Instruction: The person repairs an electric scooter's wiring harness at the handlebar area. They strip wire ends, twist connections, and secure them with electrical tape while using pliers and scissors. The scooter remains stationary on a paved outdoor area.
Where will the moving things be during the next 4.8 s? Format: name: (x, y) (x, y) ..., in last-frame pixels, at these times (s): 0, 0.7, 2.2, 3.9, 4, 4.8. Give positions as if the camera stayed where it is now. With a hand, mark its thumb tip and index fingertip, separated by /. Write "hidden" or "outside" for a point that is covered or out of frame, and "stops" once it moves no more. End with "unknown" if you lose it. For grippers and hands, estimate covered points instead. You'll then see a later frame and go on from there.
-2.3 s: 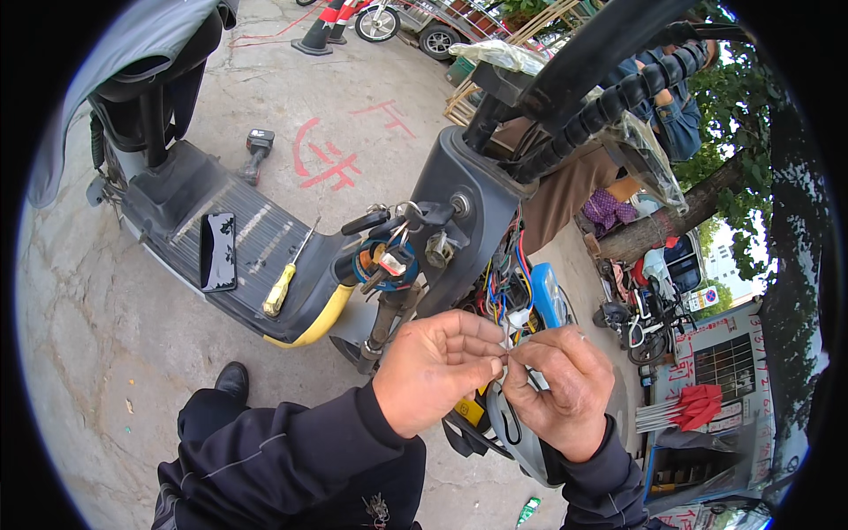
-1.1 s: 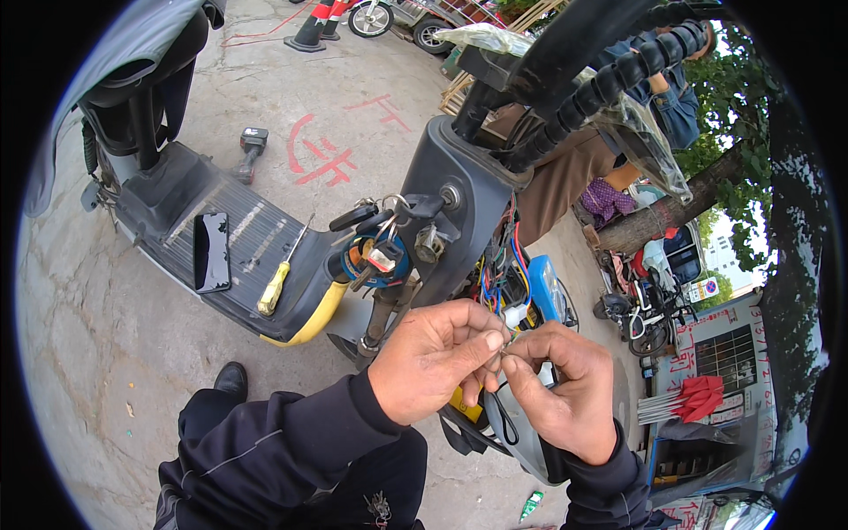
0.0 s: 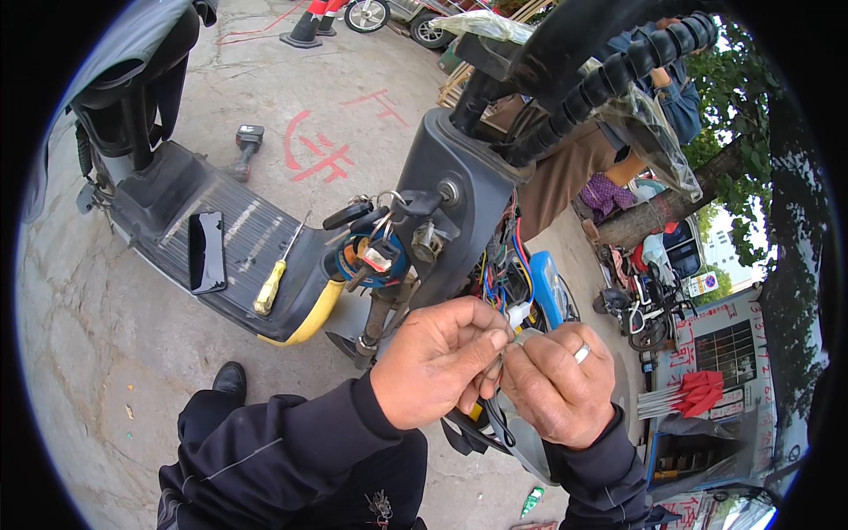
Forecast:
thin black throttle lead: (496, 413) (512, 376) (501, 397) (529, 379) stops
left hand: (502, 334)/(510, 342) (495, 324)/(502, 334) (462, 327)/(470, 332) (484, 311)/(496, 296) (484, 315)/(496, 289) (477, 311)/(504, 294)
right hand: (510, 378)/(510, 353) (526, 340)/(537, 325) (501, 406)/(510, 382) (525, 366)/(537, 361) (541, 349)/(541, 343) (550, 360)/(543, 347)

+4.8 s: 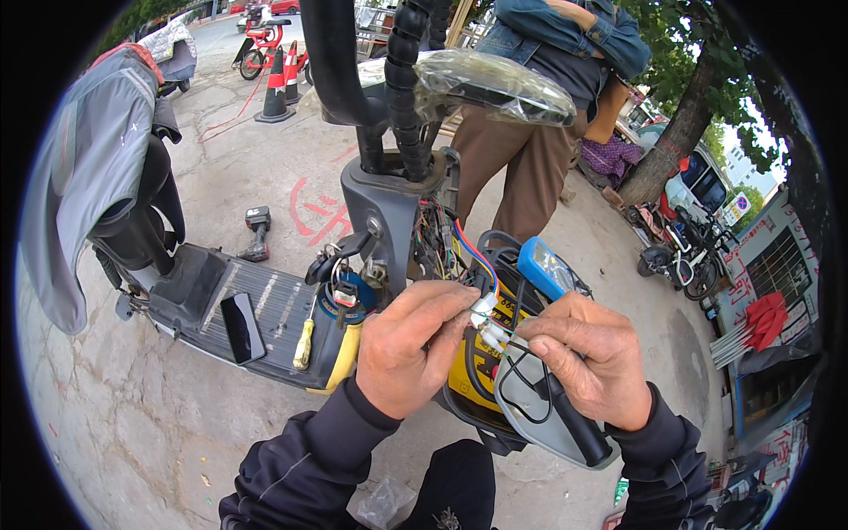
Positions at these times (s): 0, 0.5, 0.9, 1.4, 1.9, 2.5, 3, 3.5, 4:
thin black throttle lead: (517, 368) (513, 369) (508, 337) (505, 371) (512, 368) (511, 365) (512, 373) (513, 382) (505, 380)
left hand: (455, 317)/(470, 295) (458, 320)/(469, 308) (469, 327)/(469, 313) (474, 331)/(478, 316) (467, 330)/(472, 315) (460, 320)/(466, 308) (453, 322)/(459, 295) (435, 319)/(442, 282) (438, 317)/(455, 297)
right hand: (530, 345)/(523, 334) (529, 350)/(515, 335) (499, 342)/(503, 331) (508, 326)/(512, 323) (535, 327)/(542, 329) (509, 396)/(511, 386) (501, 400)/(501, 378) (495, 341)/(498, 313) (486, 337)/(485, 324)

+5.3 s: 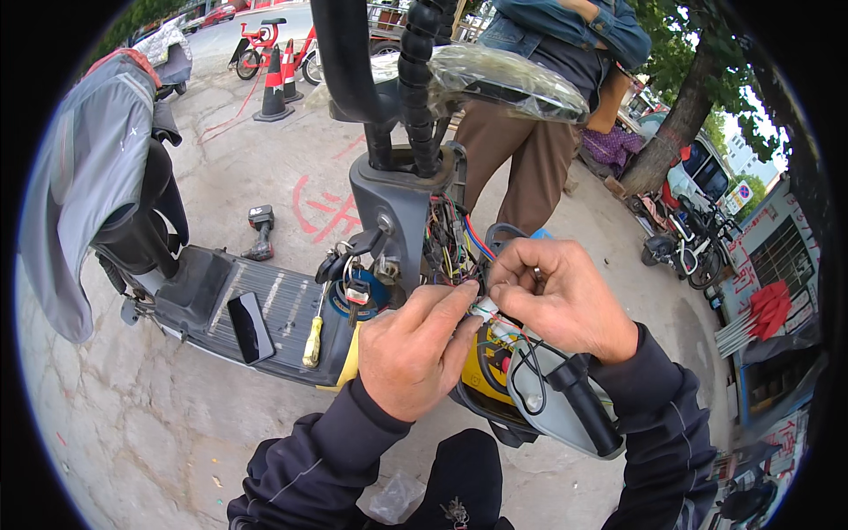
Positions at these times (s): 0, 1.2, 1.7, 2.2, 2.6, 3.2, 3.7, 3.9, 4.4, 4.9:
white connector with coloured wires: (484, 309) hidden (489, 308) (488, 309) (488, 310) (489, 310) (489, 311) (482, 316) (468, 316) (475, 319)
left hand: (462, 321)/(468, 283) (463, 330)/(474, 315) (459, 332)/(470, 318) (460, 332)/(472, 315) (461, 318)/(470, 303) (478, 330)/(480, 313) (469, 341)/(480, 324) (461, 339)/(469, 325) (445, 334)/(442, 324) (452, 336)/(453, 328)
right hand: (497, 294)/(495, 293) (485, 312)/(468, 302) (496, 322)/(476, 304) (494, 315)/(492, 302) (510, 317)/(510, 317) (503, 321)/(492, 322) (513, 335)/(502, 297) (529, 313)/(513, 277) (533, 315)/(513, 277) (537, 327)/(518, 291)

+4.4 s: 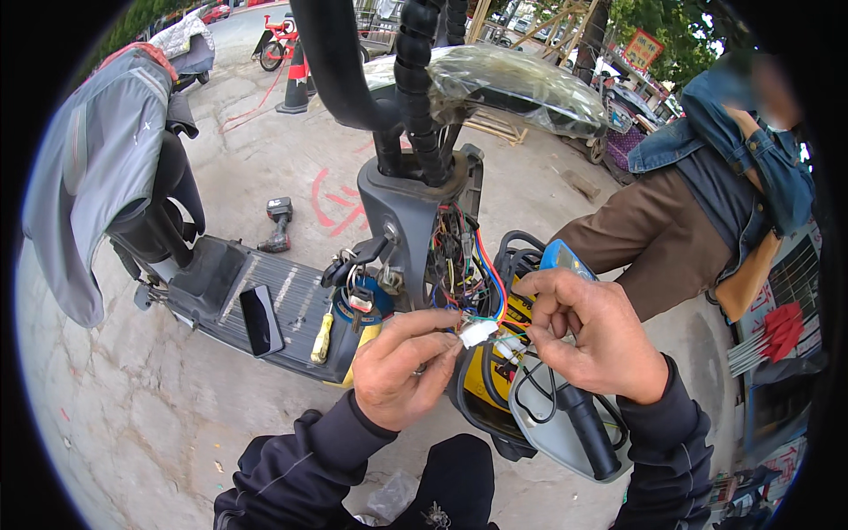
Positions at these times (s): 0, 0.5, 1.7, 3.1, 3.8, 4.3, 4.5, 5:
white connector with coloured wires: (477, 333) (484, 336) (491, 336) stops
black cable with green wire ends: hidden hidden (487, 253) (498, 225) (481, 234) (497, 237) (503, 226) (494, 228)
left hand: (452, 348)/(449, 339) (459, 351)/(460, 344) (466, 338)/(465, 328) (447, 317)/(453, 311) (431, 332)/(430, 332) (428, 343)/(440, 334) (445, 299)/(468, 284) (477, 227)/(493, 220)
right hand: (543, 336)/(525, 296) (546, 348)/(530, 310) (482, 262)/(484, 254) (509, 228)/(504, 250) (491, 235)/(480, 239) (512, 238)/(501, 247) (522, 237)/(513, 242) (545, 226)/(549, 233)

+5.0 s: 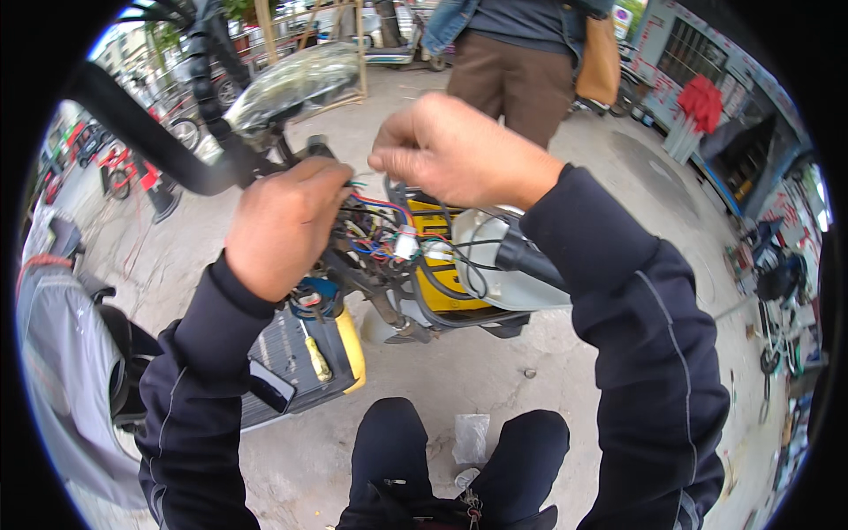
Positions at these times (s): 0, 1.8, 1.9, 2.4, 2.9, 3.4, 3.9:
large black-handled scissors: (483, 211) (483, 211) (483, 211) (518, 216) (557, 212) (541, 238) (610, 231)
black cable with green wire ends: (350, 183) hidden (304, 181) (344, 190) (344, 186) (334, 187) (327, 188)
left hand: (338, 191)/(345, 178) (281, 183)/(288, 152) (292, 193)/(294, 164) (335, 206)/(336, 184) (347, 194)/(344, 176) (331, 201)/(328, 192) (330, 199)/(327, 193)
right hand: (379, 156)/(392, 157) (654, 284)/(650, 285) (631, 269)/(632, 265) (562, 255)/(562, 231) (593, 237)/(593, 217) (547, 268)/(570, 248) (591, 257)/(611, 255)

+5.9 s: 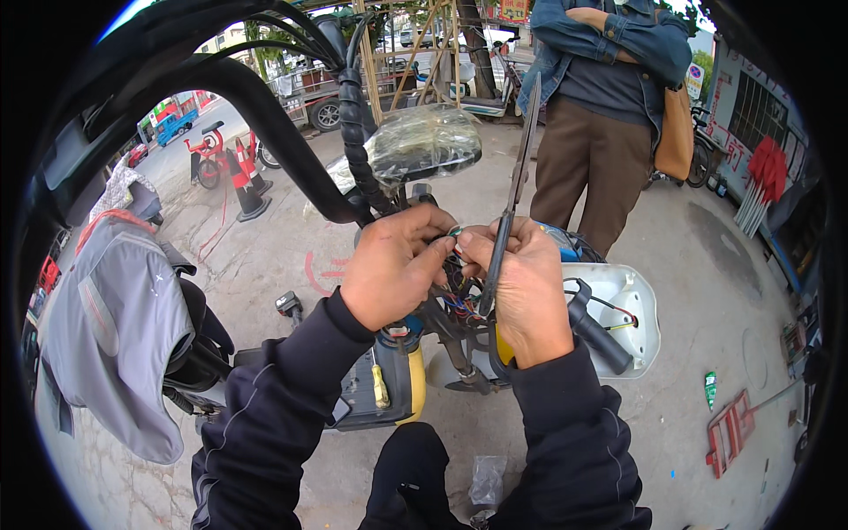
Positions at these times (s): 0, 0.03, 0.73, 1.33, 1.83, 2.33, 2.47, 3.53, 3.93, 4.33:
large black-handled scissors: (509, 215) (508, 214) (495, 221) (495, 217) (499, 219) (463, 342) (461, 328) (435, 315) stops
black cable with green wire ends: (453, 233) (453, 233) (433, 246) (425, 247) (429, 250) (439, 245) (440, 244) (420, 258) (415, 263) (414, 263)
left hand: (448, 247)/(451, 238) (448, 247)/(451, 238) (429, 255)/(432, 245) (418, 255)/(425, 250) (417, 258)/(423, 248) (432, 252)/(434, 250) (434, 251)/(434, 250) (417, 264)/(418, 257) stops
right hand: (460, 227)/(486, 222) (459, 227)/(484, 223) (442, 241)/(466, 239) (436, 243)/(463, 238) (446, 238)/(465, 239) (428, 374)/(455, 372) (426, 357)/(450, 367) (408, 340)/(447, 350) (403, 346)/(450, 350) (400, 344)/(454, 347)

